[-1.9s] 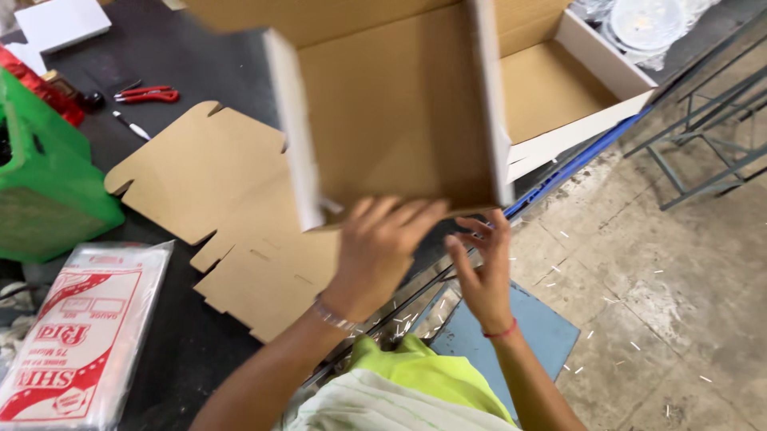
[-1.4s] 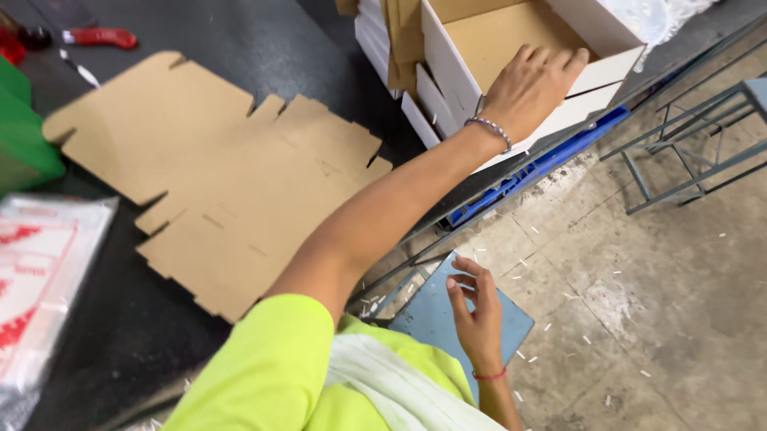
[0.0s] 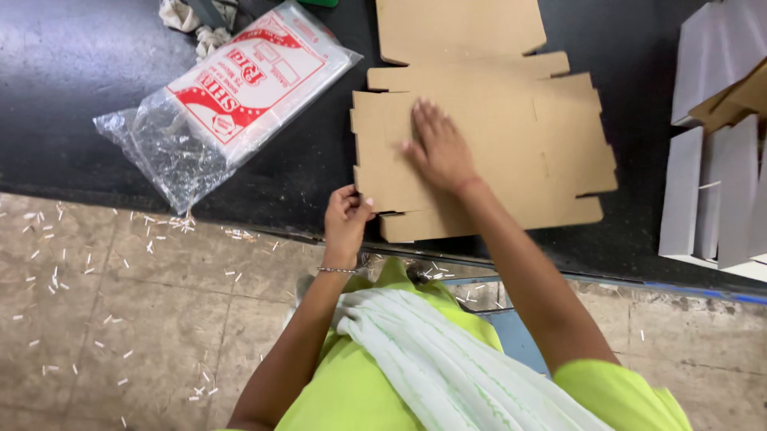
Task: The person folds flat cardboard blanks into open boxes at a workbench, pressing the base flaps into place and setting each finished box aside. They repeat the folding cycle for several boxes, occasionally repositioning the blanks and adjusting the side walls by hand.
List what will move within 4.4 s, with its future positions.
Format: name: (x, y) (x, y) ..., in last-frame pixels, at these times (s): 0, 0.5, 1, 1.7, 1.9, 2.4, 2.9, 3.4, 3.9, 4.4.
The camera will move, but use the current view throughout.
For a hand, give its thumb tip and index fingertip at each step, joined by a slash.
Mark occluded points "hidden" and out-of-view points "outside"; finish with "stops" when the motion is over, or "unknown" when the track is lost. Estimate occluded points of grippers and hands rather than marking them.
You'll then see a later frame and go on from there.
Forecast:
white and brown cardboard box blank: (479, 150) (464, 151) (472, 152) (479, 154) (483, 151) (484, 140) (471, 133) (471, 136) (473, 151) (462, 156)
stack of flat cardboard blanks: (479, 156) (463, 156) (472, 158) (371, 112) stops
left hand: (369, 198)/(360, 186) (341, 169)/(334, 156) (344, 171)/(340, 165) (349, 182)/(333, 162) (344, 175)/(333, 159) (361, 160)/(364, 145) (404, 165)/(396, 152) (457, 185)/(452, 151) (432, 76)/(417, 65) (452, 106)/(446, 82)
right hand: (403, 143)/(419, 103) (450, 211)/(448, 190) (399, 214)/(397, 167) (578, 214)/(604, 201) (584, 212)/(614, 195) (573, 215)/(579, 198) (554, 206)/(569, 182) (504, 168)/(494, 160) (545, 114)/(549, 104) (503, 123)/(526, 103)

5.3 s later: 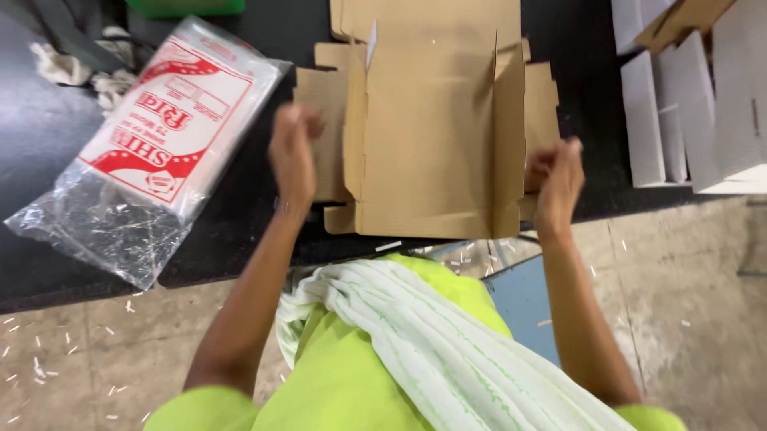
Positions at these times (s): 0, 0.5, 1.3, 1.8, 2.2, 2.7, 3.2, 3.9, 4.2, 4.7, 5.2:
white and brown cardboard box blank: (429, 138) (428, 134) (423, 131) (415, 195) (413, 183) (412, 181) (421, 174) (431, 128) (436, 113) (473, 99) (452, 118)
left hand: (299, 108)/(316, 115) (389, 234)/(390, 204) (305, 44)/(326, 40) (324, 91)/(354, 107) (314, 82)/(348, 95) (318, 89)/(349, 107) (353, 127)/(335, 88) (366, 100)/(340, 75) (373, 112)/(332, 95) (442, 158)/(420, 139) (413, 181)/(402, 167)
right hand: (575, 145)/(537, 159) (456, 245)/(460, 227) (442, 212)/(432, 205) (438, 274)/(434, 262) (546, 152)/(542, 141) (546, 76)/(515, 80) (448, 252)/(444, 240) (436, 201)/(441, 176) (409, 186)/(406, 154) (443, 169)/(456, 164) (423, 183)/(437, 180)

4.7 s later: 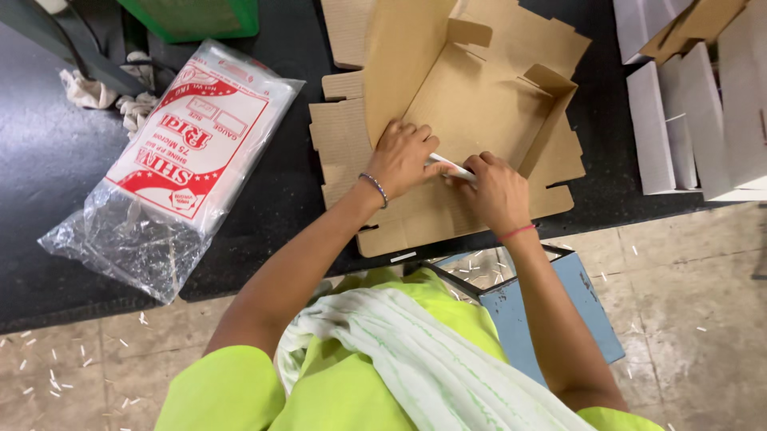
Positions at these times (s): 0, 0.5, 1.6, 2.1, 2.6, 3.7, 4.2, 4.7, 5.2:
white and brown cardboard box blank: (482, 110) (462, 128) (416, 110) (419, 104) (420, 105) (421, 95) (416, 94) (418, 108) (461, 167)
left hand: (453, 168)/(430, 149) (424, 191)/(413, 177) (428, 191)/(414, 171) (412, 169)/(391, 166) (403, 189)/(397, 178) (408, 172)/(394, 167) (410, 139)/(410, 117) (440, 172)/(420, 167) (515, 208)/(512, 163)
right hand: (454, 179)/(466, 173) (434, 193)/(448, 189) (510, 205)/(492, 175) (506, 189)/(489, 157) (498, 181)/(475, 162) (509, 159)/(485, 144) (484, 137)/(473, 116) (448, 175)/(458, 152) (554, 132)/(557, 107)

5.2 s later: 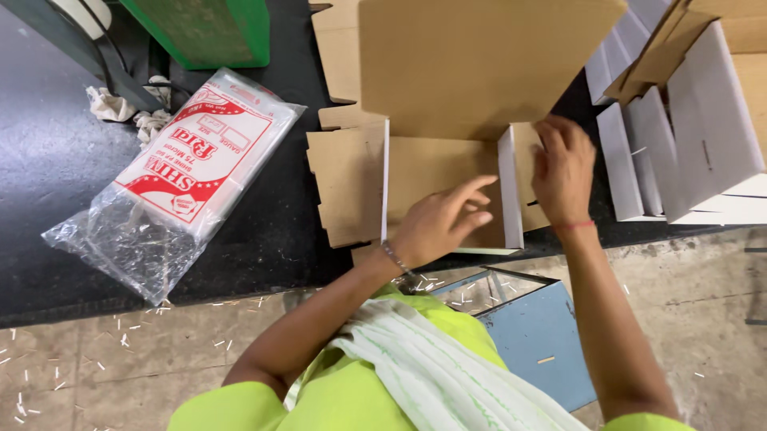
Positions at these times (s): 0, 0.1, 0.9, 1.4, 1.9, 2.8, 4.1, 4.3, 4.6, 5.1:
white and brown cardboard box blank: (443, 186) (443, 189) outside (687, 144) stops
white and brown cardboard box blank: (350, 186) (350, 186) (394, 173) (407, 169) (407, 169) (407, 169) (425, 175) (417, 172) (421, 169) (422, 178)
left hand: (487, 218)/(485, 178) (459, 203)/(455, 172) (296, 195)/(284, 183) (328, 199)/(298, 170) (387, 241)/(381, 220) (327, 213)/(297, 192) (402, 223)/(378, 188) (423, 238)/(403, 197) (397, 185)/(384, 165) (375, 126)/(347, 109)
right hand: (526, 155)/(527, 132) (508, 196)/(499, 160) outside (712, 216)/(699, 210) (498, 201)/(493, 194) (517, 197)/(531, 182) (464, 209)/(486, 183) (404, 225)/(433, 187) (477, 174)/(462, 172) (467, 138)/(479, 125)

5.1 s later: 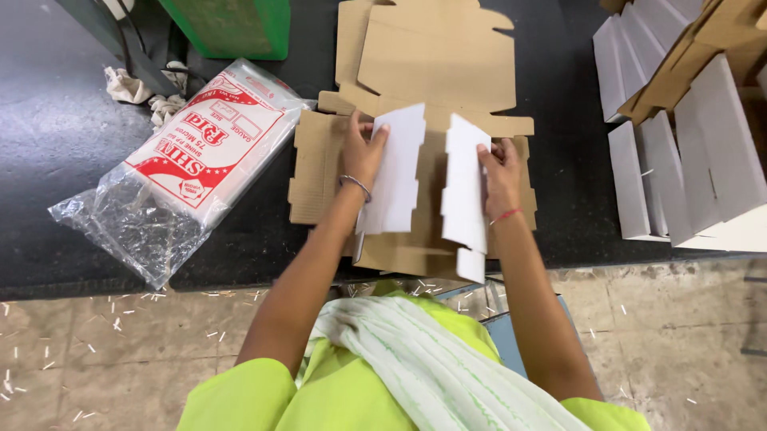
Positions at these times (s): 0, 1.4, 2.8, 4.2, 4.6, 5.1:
white and brown cardboard box blank: (431, 180) (409, 167) (414, 172) (431, 179) (427, 180) (436, 166)
left hand: (387, 124)/(360, 106) (306, 62)/(325, 73) (310, 94)/(321, 80) (384, 145)/(355, 110) (367, 147)/(348, 109) (376, 159)/(343, 136)
right hand: (480, 142)/(491, 131) (532, 97)/(501, 105) (431, 236)/(420, 228) (408, 242)/(414, 236) (402, 247)/(392, 238) (408, 228)/(408, 203)

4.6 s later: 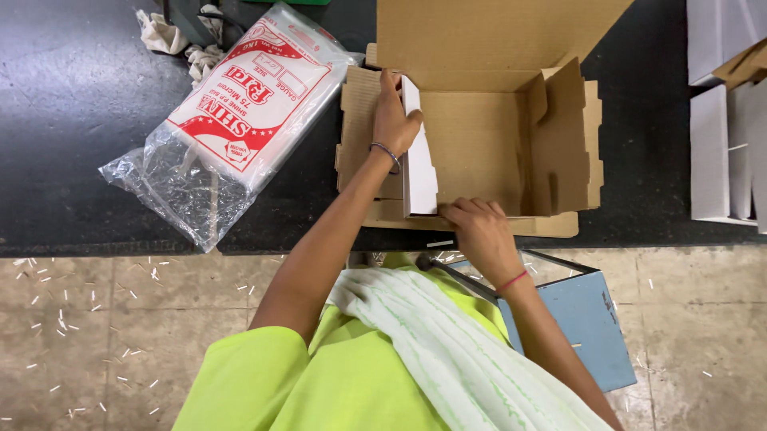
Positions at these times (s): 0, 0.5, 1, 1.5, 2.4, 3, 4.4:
white and brown cardboard box blank: (477, 150) (490, 134) (526, 114) (521, 122) (466, 113) (462, 104) (466, 110)
left hand: (414, 110)/(397, 67) (427, 125)/(393, 98) (492, 179)/(476, 159) (476, 174)/(472, 164) (435, 157)/(442, 148) (459, 173)/(441, 169) (477, 183)/(478, 175)
right hand: (452, 221)/(442, 212) (457, 201)/(458, 174) (499, 183)/(504, 172) (482, 181)/(498, 179) (550, 183)/(546, 155) (538, 157)/(531, 151) (494, 181)/(499, 149)

